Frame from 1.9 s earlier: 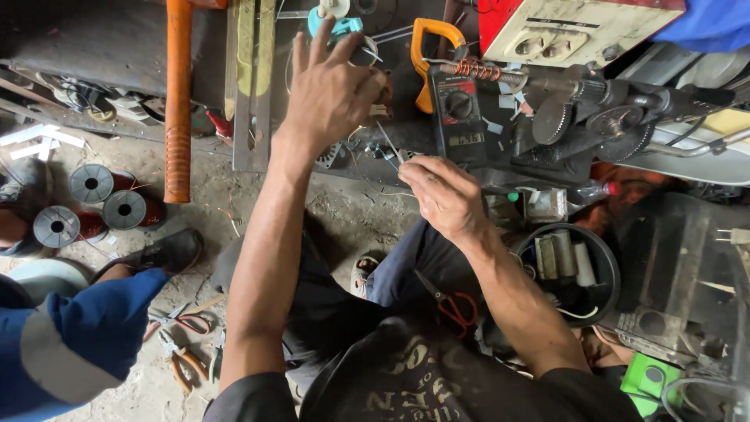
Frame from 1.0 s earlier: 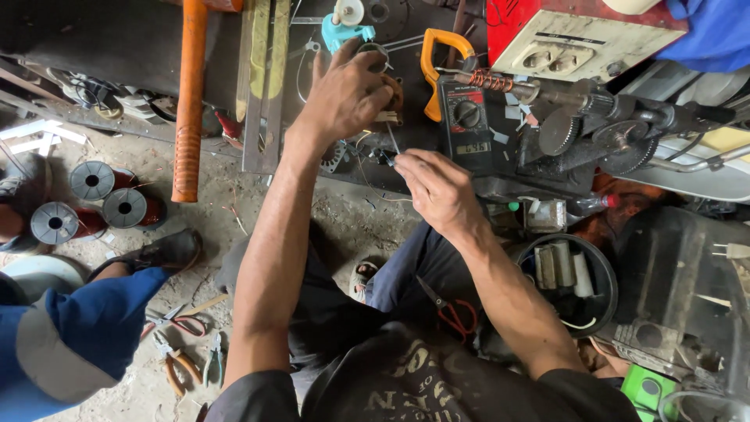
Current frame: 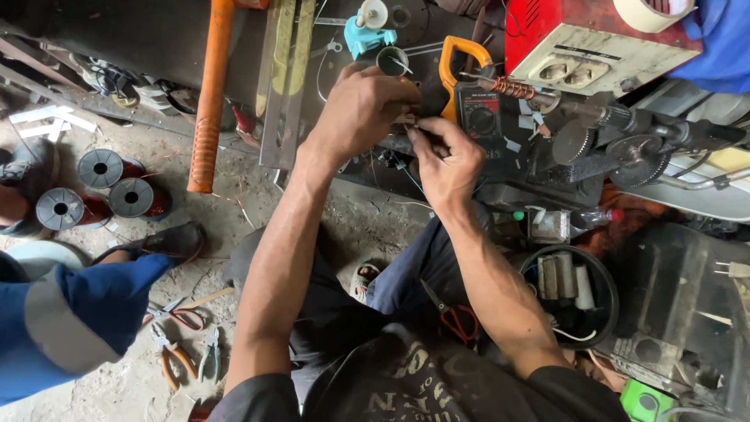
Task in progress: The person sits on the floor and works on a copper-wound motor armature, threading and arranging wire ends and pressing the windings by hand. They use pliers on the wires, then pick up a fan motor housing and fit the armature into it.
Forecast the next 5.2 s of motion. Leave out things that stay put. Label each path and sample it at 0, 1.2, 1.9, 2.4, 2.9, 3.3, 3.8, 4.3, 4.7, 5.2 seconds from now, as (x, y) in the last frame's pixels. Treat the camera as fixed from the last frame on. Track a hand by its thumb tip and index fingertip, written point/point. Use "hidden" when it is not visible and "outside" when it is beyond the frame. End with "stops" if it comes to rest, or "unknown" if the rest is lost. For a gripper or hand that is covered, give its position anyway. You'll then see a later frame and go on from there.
left hand: (401, 111)/(415, 99) (398, 117)/(414, 84) (395, 120)/(412, 98) (397, 126)/(403, 117) (398, 122)/(398, 118) (399, 125)/(400, 115) (396, 125)/(401, 111) stops
right hand: (413, 136)/(420, 124) (414, 129)/(415, 116) (410, 130)/(415, 127) (419, 126)/(417, 114) (417, 125)/(414, 130) (410, 131)/(405, 142) (402, 150)/(400, 149) (405, 148)/(400, 145) (407, 151)/(401, 153) (424, 126)/(415, 115)

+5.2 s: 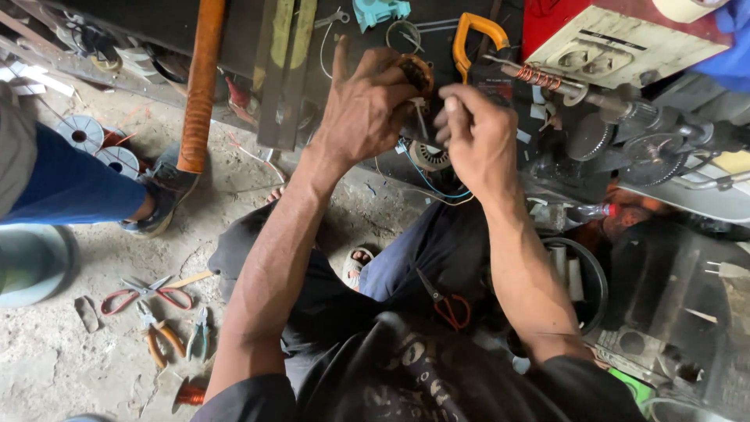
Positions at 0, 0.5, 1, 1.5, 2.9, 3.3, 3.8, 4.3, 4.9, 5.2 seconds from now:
copper-wound motor stator with lead wires: (414, 77) (413, 78) (414, 79) (422, 87) (410, 84) (408, 86) (412, 86) stops
red-handled scissors: (442, 301) (442, 301) (442, 301) (448, 306) (477, 154) (472, 154) (473, 154) (470, 246) (439, 313) (434, 311)
white cable tie: (422, 122) (423, 118) (424, 114) (426, 110) (420, 105) hidden hidden hidden hidden hidden
left hand: (407, 107)/(415, 92) (410, 108)/(413, 98) (408, 108)/(410, 100) (427, 121)/(425, 98) (350, 38)/(351, 32) (397, 102)/(422, 89) (428, 100)/(434, 90) (401, 194)/(420, 171) (429, 108)/(420, 92) (368, 78)/(368, 54)
right hand: (441, 112)/(432, 100) (424, 99)/(425, 97) (428, 90)/(424, 86) (444, 275)/(444, 267) (463, 172)/(508, 150) (458, 169)/(500, 145) (458, 166)/(502, 146) (473, 257)/(479, 235) (455, 331)/(445, 310) (451, 310)/(443, 291)

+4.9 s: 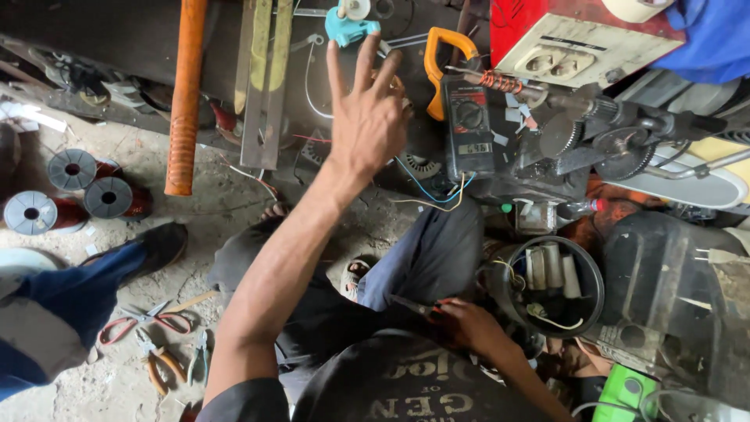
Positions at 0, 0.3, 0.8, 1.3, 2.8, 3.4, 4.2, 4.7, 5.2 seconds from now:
copper-wound motor stator with lead wires: (394, 96) (389, 91) (385, 91) stops
left hand: (407, 109)/(397, 94) (343, 83)/(341, 59) (389, 141)/(361, 109) (379, 131)/(372, 130) (354, 104)/(356, 88) (378, 134)/(374, 126) (363, 116)/(374, 102) (365, 144)/(362, 137) (369, 140)/(361, 132)
right hand: (449, 329)/(438, 309) (443, 308)/(434, 289) (410, 151)/(409, 144) (388, 110)/(385, 102) (393, 120)/(388, 105) (378, 115)/(380, 107) (385, 120)/(384, 97) (393, 117)/(390, 100) (395, 118)/(390, 100)

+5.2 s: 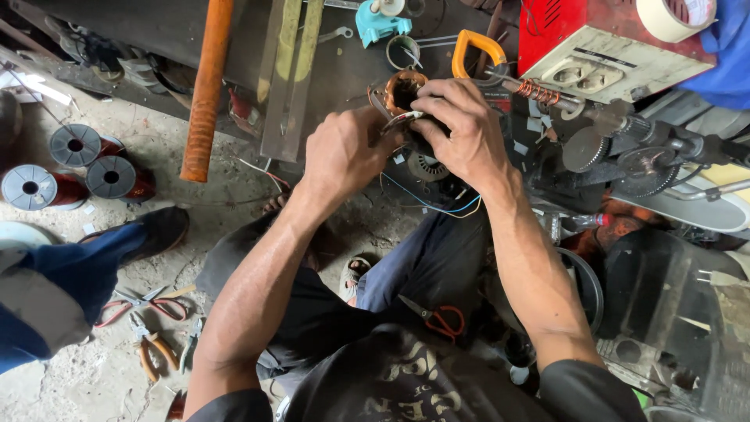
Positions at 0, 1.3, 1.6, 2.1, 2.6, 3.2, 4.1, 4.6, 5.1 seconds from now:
white cable tie: hidden hidden hidden (449, 58) (464, 134) (442, 151) (423, 149) (418, 149) (425, 138)
left hand: (390, 144)/(382, 135) (424, 148)/(418, 75) (416, 150)/(416, 82) (390, 126)/(392, 86) (399, 124)/(400, 96) (418, 152)/(406, 142) (408, 146)/(400, 126) (416, 97)/(410, 93) (409, 88)/(402, 90)
right hand: (417, 123)/(415, 105) (422, 33)/(425, 34) (438, 9)/(440, 7) (469, 80)/(475, 70) (479, 164)/(487, 163) (462, 174)/(465, 180) (433, 171)/(432, 179) (420, 167)/(420, 169) (427, 156)/(426, 148)

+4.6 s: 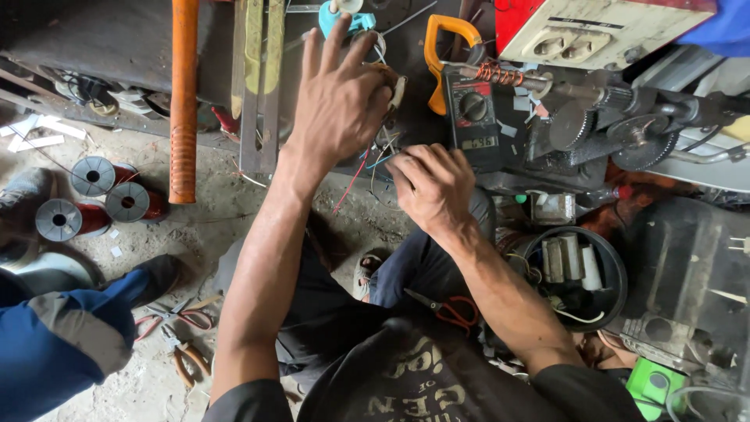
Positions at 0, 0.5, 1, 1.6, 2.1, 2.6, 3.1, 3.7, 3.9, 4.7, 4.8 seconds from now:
copper-wound motor stator with lead wires: (384, 88) (388, 87) (384, 81) (381, 81) (378, 81) (377, 86) (373, 87) stops
white cable tie: (390, 141) (396, 129) (397, 106) hidden hidden hidden (380, 104) (388, 106) (379, 104) (380, 111) (377, 112)
left hand: (385, 89)/(380, 85) (377, 80)/(372, 84) (385, 104)/(391, 91) (381, 103)/(390, 93) (379, 100)/(387, 84) (371, 110)/(384, 69) (372, 107)/(378, 73) (380, 116)/(374, 104) (374, 114)/(377, 105) stops
right hand: (396, 159)/(394, 161) (401, 147)/(398, 139) (400, 118)/(405, 102) (396, 115)/(400, 101) (389, 117)/(391, 103) (390, 109)/(388, 101) (388, 109)/(389, 107) (389, 109)/(380, 91) (385, 102)/(385, 100) (388, 120)/(388, 118) (384, 120)/(385, 117)

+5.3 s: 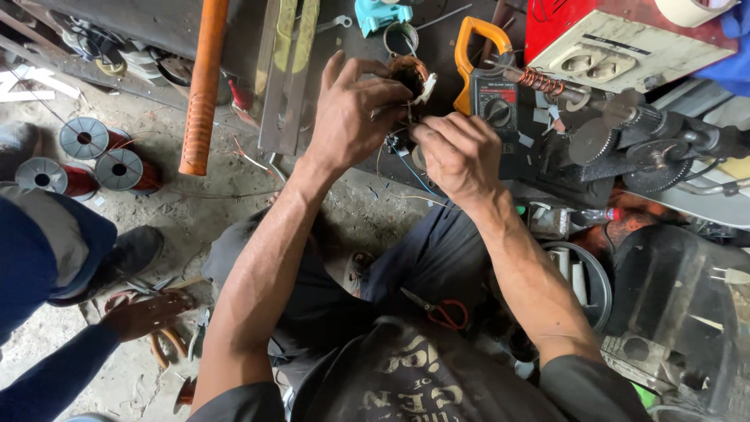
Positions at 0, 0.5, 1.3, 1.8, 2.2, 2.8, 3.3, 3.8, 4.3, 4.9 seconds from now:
red-handled scissors: (437, 309) (437, 309) (437, 309) (437, 309) (437, 310) (467, 261) (474, 134) (468, 141) (467, 137) (489, 144)
left hand: (404, 110)/(409, 96) (406, 110)/(410, 92) (406, 110)/(409, 103) (420, 115)/(420, 98) (429, 100)/(426, 94) (333, 27)/(331, 10) (337, 30)/(339, 30) (345, 33)/(346, 32) (349, 38)/(349, 37) (350, 46)/(351, 40)
right hand: (422, 127)/(417, 129) (420, 130)/(416, 127) (418, 85)/(421, 84) (419, 190)/(419, 197) (454, 324)/(458, 299) (471, 257)/(476, 251) (466, 150)/(500, 135) (456, 153)/(498, 136) (453, 148)/(497, 131) (469, 156)/(512, 152)

